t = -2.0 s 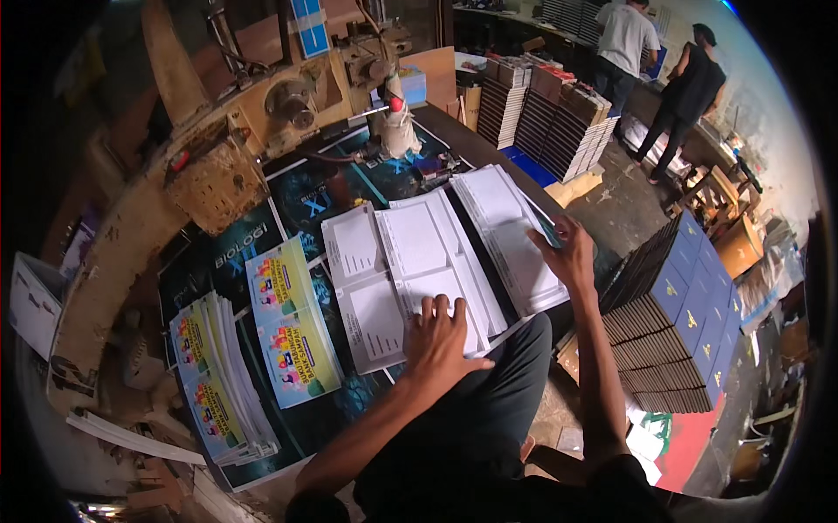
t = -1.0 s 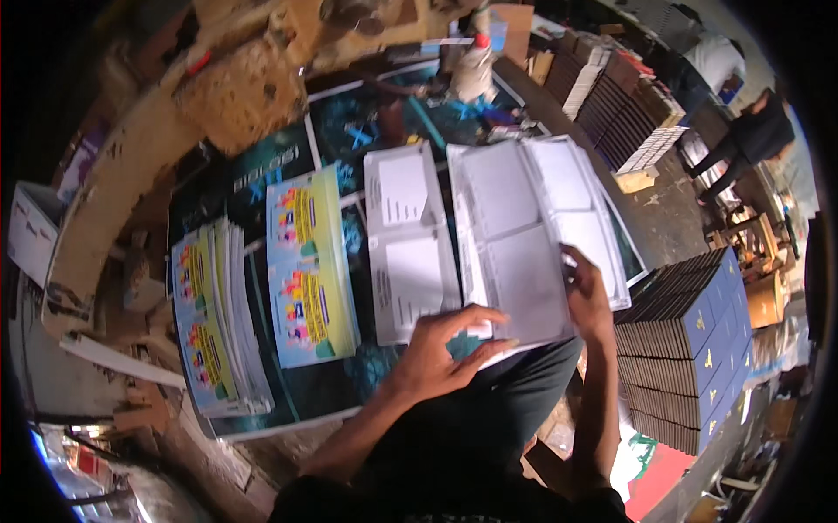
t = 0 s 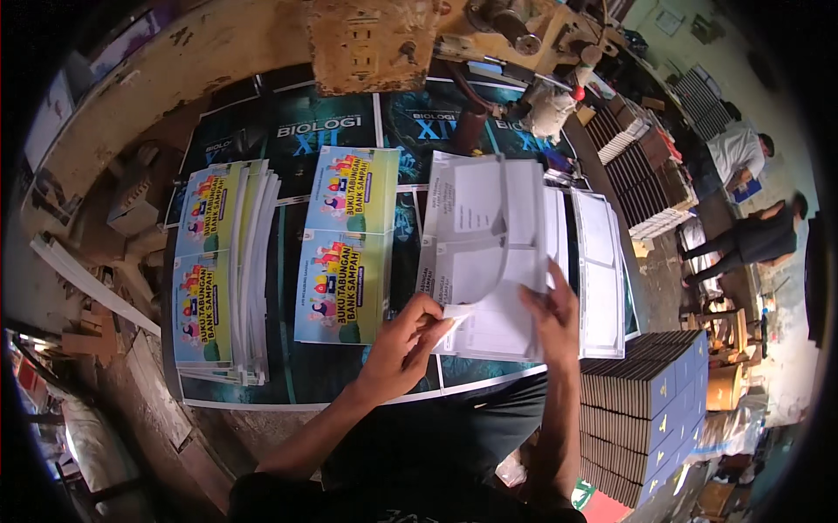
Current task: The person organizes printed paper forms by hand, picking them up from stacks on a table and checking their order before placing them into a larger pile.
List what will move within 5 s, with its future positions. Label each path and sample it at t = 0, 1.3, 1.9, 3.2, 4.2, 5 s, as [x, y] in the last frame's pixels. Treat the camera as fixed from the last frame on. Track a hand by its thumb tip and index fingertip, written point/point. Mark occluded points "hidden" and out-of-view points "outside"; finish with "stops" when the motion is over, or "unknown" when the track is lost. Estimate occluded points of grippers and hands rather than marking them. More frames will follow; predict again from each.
colourful cover sheet: [348, 239] [326, 257] [211, 253] stops
set of white printed forms: hidden hidden [599, 275] [556, 283] [581, 283] [479, 260]
grey title sheet: hidden [462, 248] [462, 248] [462, 248] [467, 245] [477, 257]
left hand: [447, 329]/[438, 323] [293, 274]/[275, 251] [230, 237]/[207, 202] [538, 352]/[545, 333] [467, 330]/[448, 329] [358, 336]/[352, 304]
right hand: [521, 293]/[543, 260] [346, 301]/[357, 257] [613, 298]/[636, 287] [575, 314]/[582, 296] [590, 309]/[602, 291] [516, 266]/[530, 263]

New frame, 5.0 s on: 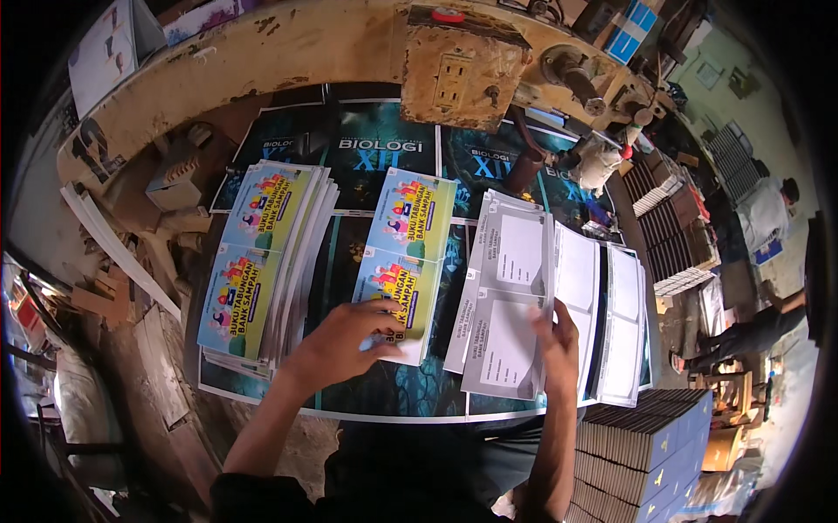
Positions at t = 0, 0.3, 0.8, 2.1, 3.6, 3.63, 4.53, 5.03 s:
set of white printed forms: [513, 298] [468, 279] hidden hidden hidden hidden hidden hidden
grey title sheet: [509, 295] [462, 276] hidden hidden hidden hidden hidden hidden
colourful cover sheet: [405, 259] [400, 242] [373, 261] [261, 247] stops
set of white printed forms: hidden hidden hidden [645, 358] [590, 302] [591, 305] [516, 298] [441, 286]
grey title sheet: hidden hidden [498, 280] [498, 280] [504, 283] [504, 283] [512, 295] [426, 297]
colourful cover sheet: hidden hidden hidden [404, 261] [404, 261] [404, 261] [401, 264] [433, 253]
left hand: [393, 355]/[394, 324] [358, 323]/[346, 328] [326, 281]/[317, 250] [562, 386]/[555, 371] [481, 347]/[461, 352] [479, 345]/[461, 351] [400, 357]/[399, 336] [369, 337]/[363, 336]
right hand: [548, 309]/[559, 307] [473, 300]/[506, 276] [399, 308]/[423, 265] [649, 393]/[659, 378] [599, 339]/[616, 322] [600, 340]/[617, 322] [528, 334]/[547, 307] [449, 307]/[469, 277]

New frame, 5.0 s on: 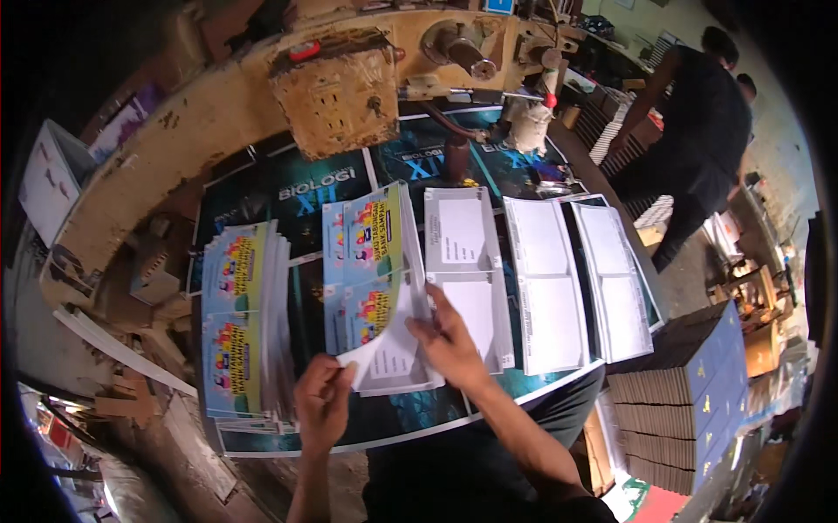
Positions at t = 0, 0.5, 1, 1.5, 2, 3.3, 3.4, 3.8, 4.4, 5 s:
colourful cover sheet: [372, 277] [298, 299] [271, 320] stops
stack of white printed forms: [614, 277] [614, 277] [614, 277] [614, 277] [614, 277] [628, 290] [652, 298] [743, 287] [688, 249] [669, 291]
left hand: [348, 371]/[343, 371] [261, 332]/[242, 310] [263, 442]/[257, 431] [313, 496]/[309, 489] [321, 496]/[317, 491] [573, 354]/[585, 338] [604, 330]/[638, 299] [692, 282]/[700, 258] [650, 262]/[630, 233] [560, 361]/[560, 322]
right hand: [416, 318]/[428, 283] [395, 357]/[398, 304] [718, 347]/[713, 329] [715, 373]/[710, 357] [734, 380]/[730, 364] [622, 344]/[612, 355] [626, 348]/[629, 354] [704, 342]/[742, 331] [635, 318]/[646, 300] [626, 327]/[635, 327]

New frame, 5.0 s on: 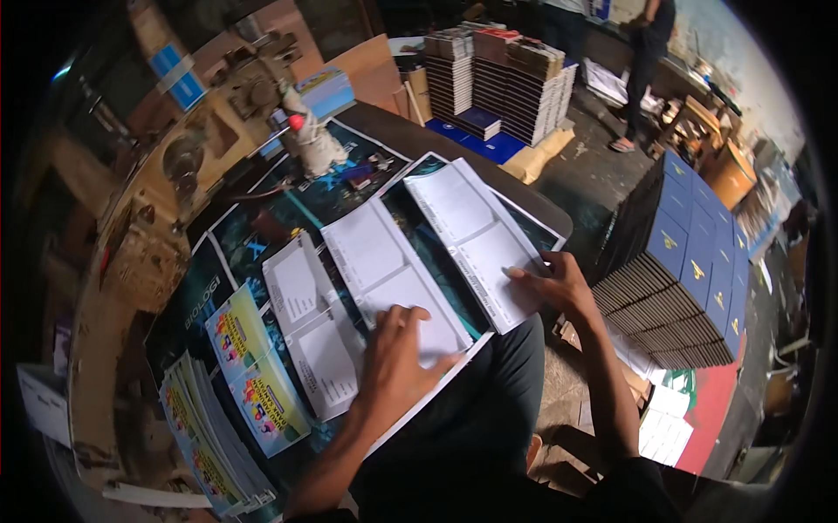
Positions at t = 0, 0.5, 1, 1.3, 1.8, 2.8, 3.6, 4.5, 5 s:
stack of white printed forms: [477, 239] [451, 242] stops
set of white printed forms: hidden [483, 233] [484, 234] [492, 218] [373, 255] [387, 270] [507, 223] [418, 274] [353, 312]
grey title sheet: [312, 323] [312, 323] [312, 323] [312, 323] [312, 323] [312, 323] [312, 323] [310, 327] [357, 308]
left hand: [449, 350]/[424, 314] [461, 352]/[439, 334] [424, 347]/[414, 359] [392, 351]/[382, 347] [386, 319]/[362, 285] [366, 299]/[370, 305] [432, 356]/[423, 350] [331, 392]/[326, 391] [314, 427]/[289, 414]
right hand: [520, 272]/[546, 256] [516, 249]/[539, 230] [520, 243]/[540, 229] [533, 229]/[541, 226] [467, 336]/[470, 317] [461, 354]/[474, 288] [542, 252]/[549, 219] [435, 302]/[450, 261] [381, 312]/[393, 289]

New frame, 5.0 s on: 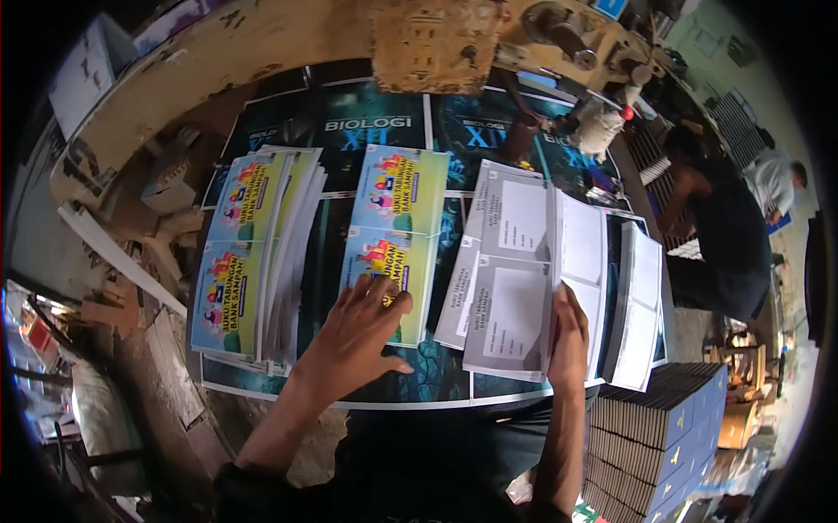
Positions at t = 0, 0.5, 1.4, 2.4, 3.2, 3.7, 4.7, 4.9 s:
set of white printed forms: [519, 272] [461, 251] hidden hidden hidden hidden hidden hidden
grey title sheet: [511, 268] [456, 247] hidden hidden hidden hidden hidden hidden
colourful cover sheet: [394, 238] [387, 224] [245, 235] stops
set of white printed forms: hidden hidden [653, 306] [650, 319] [579, 300] [596, 301] [509, 270] [442, 246]
grey title sheet: hidden hidden [515, 257] [515, 257] [496, 255] [503, 258] [501, 268] [437, 243]
colourful cover sheet: hidden hidden [394, 238] [394, 238] [394, 238] [394, 238] [395, 232] [378, 230]
left hand: [414, 342]/[405, 312] [357, 315]/[344, 327] [217, 250]/[209, 223] [566, 354]/[555, 349] [484, 369]/[482, 331] [484, 331]/[467, 331] [366, 312]/[359, 306] [349, 316]/[338, 322]
right hand: [557, 298]/[557, 285] [476, 290]/[506, 260] [608, 319]/[630, 303] [656, 359]/[670, 341] [604, 327]/[610, 318] [602, 337]/[616, 316] [519, 307]/[540, 284] [460, 291]/[484, 262]

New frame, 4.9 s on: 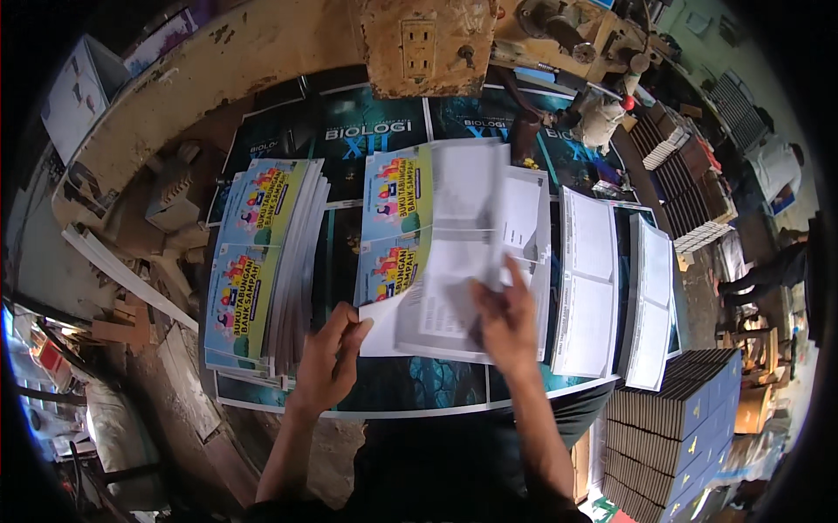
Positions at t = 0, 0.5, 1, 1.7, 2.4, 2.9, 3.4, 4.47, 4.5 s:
colourful cover sheet: [395, 235] [398, 249] [247, 236] stops
set of white printed forms: hidden [669, 311] [665, 308] [698, 349] [609, 292] [601, 291] [604, 290] [547, 277] [549, 275]
grey title sheet: hidden [521, 262] [521, 262] [521, 262] [521, 262] [515, 260] [516, 255] [538, 275] [540, 272]
left hand: [369, 324]/[359, 330] [343, 277]/[337, 251] [225, 241]/[210, 220] [587, 365]/[591, 347] [574, 371]/[579, 348] [497, 348]/[502, 339] [510, 349]/[508, 321] [409, 327]/[396, 312] [400, 322]/[388, 314]
right hand: [480, 294]/[503, 263] [422, 312]/[446, 256] [654, 327]/[679, 325] [692, 381]/[700, 367] [623, 321]/[628, 305] [602, 321]/[628, 308] [607, 323]/[631, 308] [555, 301]/[577, 272] [553, 297]/[575, 269]

